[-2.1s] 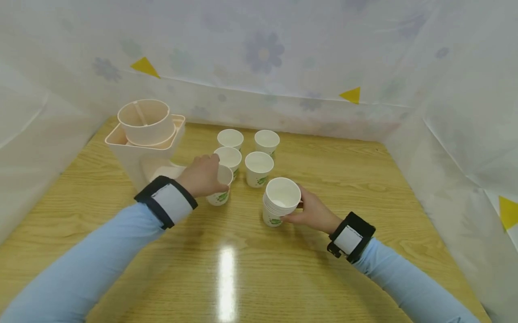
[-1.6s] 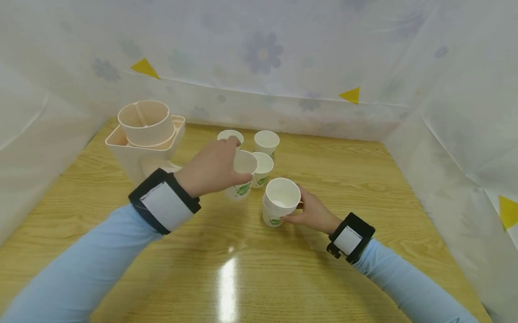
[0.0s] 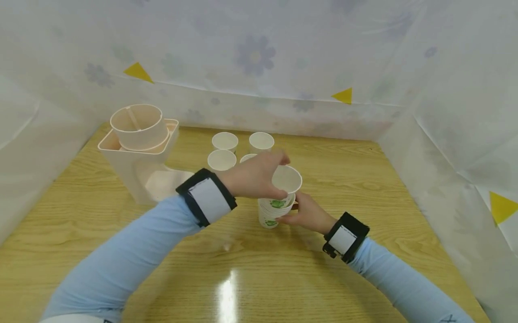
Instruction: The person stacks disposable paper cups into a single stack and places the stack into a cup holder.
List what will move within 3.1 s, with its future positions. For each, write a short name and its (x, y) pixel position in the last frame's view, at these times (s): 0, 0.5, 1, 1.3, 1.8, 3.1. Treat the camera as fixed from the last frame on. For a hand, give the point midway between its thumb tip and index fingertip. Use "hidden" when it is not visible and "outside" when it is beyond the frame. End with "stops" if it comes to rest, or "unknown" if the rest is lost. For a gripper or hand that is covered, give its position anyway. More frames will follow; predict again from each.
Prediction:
white paper cup with green logo: (282, 188) (282, 193) (281, 197) stops
white paper cup with green logo: (248, 158) (248, 158) (248, 158) (248, 158) (248, 158) (258, 166)
left hand: (289, 179) (290, 186) (289, 192) (288, 193) (284, 183) (261, 157)

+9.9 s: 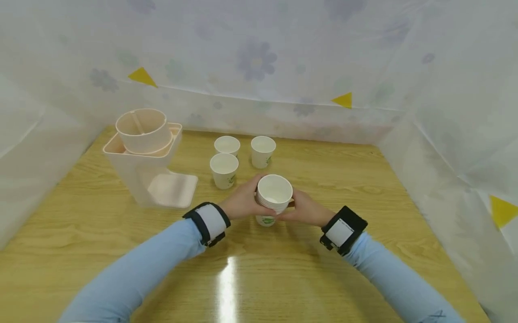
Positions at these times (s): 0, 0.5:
right hand: (277, 201) (282, 154)

